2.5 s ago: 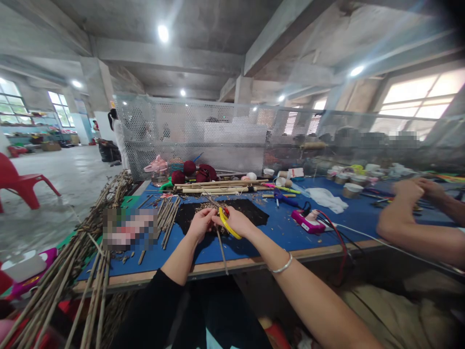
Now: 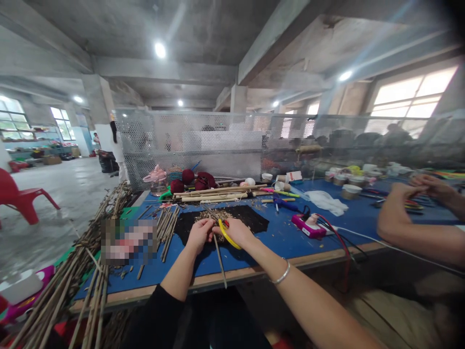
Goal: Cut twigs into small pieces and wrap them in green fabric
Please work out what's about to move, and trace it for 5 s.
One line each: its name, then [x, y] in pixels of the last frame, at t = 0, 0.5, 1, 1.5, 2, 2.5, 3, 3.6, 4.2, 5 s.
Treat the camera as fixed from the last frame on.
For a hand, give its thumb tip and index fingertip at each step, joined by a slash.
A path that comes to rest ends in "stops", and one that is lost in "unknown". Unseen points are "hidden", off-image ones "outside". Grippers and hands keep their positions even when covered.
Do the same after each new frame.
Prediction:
yellow-handled scissors: [222, 228] [239, 219] [234, 223] [236, 224] [231, 225] [223, 223] [221, 223] [223, 225] stops
thin brown twig: [218, 252] [212, 241] [213, 242] [213, 242] [213, 244] [219, 245] [220, 245] [216, 249] [215, 248] [219, 250]
right hand: [214, 230]/[223, 230] [231, 217]/[236, 218] [231, 224]/[235, 220] [230, 224]/[235, 221] [225, 225]/[233, 222] [215, 227]/[225, 224] [211, 227]/[222, 223] [213, 226]/[222, 232] [214, 230]/[223, 227] [213, 229]/[221, 234]

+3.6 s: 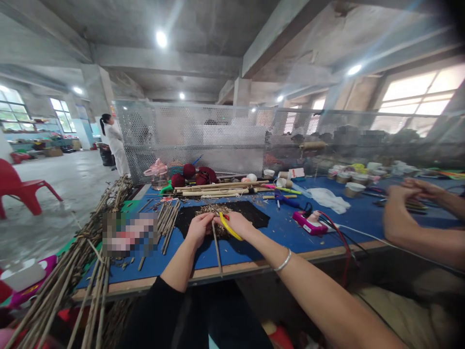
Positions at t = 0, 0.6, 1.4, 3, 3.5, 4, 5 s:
yellow-handled scissors: [224, 220] [224, 220] [224, 223] [239, 223] [238, 224] [224, 217] [236, 213]
thin brown twig: [217, 243] [216, 242] [219, 245] [232, 242] [232, 242] [225, 239] [217, 236]
left hand: [216, 215]/[216, 220] [215, 213]/[216, 217] [217, 214]/[217, 218] [149, 227]/[144, 210] [157, 215]/[146, 207] [220, 207]/[221, 211] [217, 212]/[217, 211]
right hand: [214, 221]/[223, 227] [215, 225]/[224, 222] [213, 224]/[222, 229] [228, 230]/[234, 227] [227, 232]/[233, 229] [218, 221]/[219, 217] [228, 212]/[232, 216]

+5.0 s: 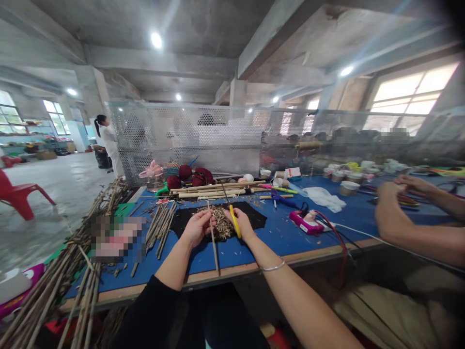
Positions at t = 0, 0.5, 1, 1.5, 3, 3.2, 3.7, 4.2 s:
yellow-handled scissors: [232, 213] [224, 218] [224, 219] [225, 219] [220, 222] [220, 222] [225, 222] [227, 226]
right hand: [224, 212]/[228, 217] [213, 222]/[217, 227] [212, 218]/[219, 230] [213, 219]/[226, 233] [208, 226]/[220, 220] [208, 226]/[219, 223] [215, 222]/[224, 229] [222, 229]/[227, 229]

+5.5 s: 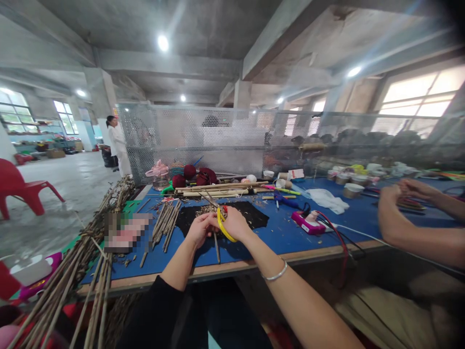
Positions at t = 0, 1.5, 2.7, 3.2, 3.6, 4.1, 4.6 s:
right hand: [212, 223]/[222, 214] [213, 219]/[222, 221] [213, 223]/[221, 225] [214, 226]/[221, 223] [212, 225]/[220, 221] [214, 225]/[222, 230] [225, 225]/[227, 223]

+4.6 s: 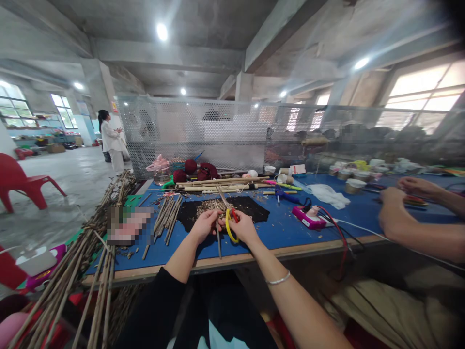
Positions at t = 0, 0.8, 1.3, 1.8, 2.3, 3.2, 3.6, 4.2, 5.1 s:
thin brown twig: [218, 236] [214, 230] [214, 229] [213, 229] [211, 228] [213, 231] [214, 231] [215, 231] [207, 228]
left hand: [219, 211]/[221, 213] [214, 206]/[216, 208] [215, 207]/[216, 210] [214, 206]/[215, 210] [212, 205]/[212, 210] [218, 209]/[217, 209] [219, 210]/[219, 209] [217, 209]/[216, 211] [212, 205]/[209, 207]
right hand: [227, 219]/[228, 217] [219, 221]/[221, 213] [217, 220]/[219, 216] [216, 218]/[222, 223] [221, 218]/[228, 220] stops

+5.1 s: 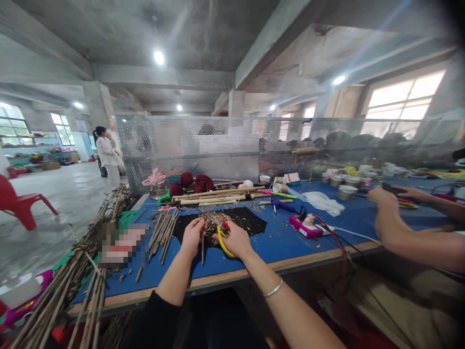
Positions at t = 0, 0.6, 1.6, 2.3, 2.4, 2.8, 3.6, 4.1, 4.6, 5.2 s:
thin brown twig: [203, 242] [209, 243] [212, 243] [210, 244] [211, 244] [211, 244] [211, 245] [208, 240] [211, 243] [212, 246]
left hand: [207, 218]/[205, 220] [210, 220]/[207, 220] [212, 221]/[209, 224] [210, 221]/[206, 220] [210, 221]/[206, 220] [209, 220]/[206, 222] [212, 223]/[208, 225] [207, 218]/[205, 222] [211, 221]/[209, 222] [215, 223]/[218, 224]

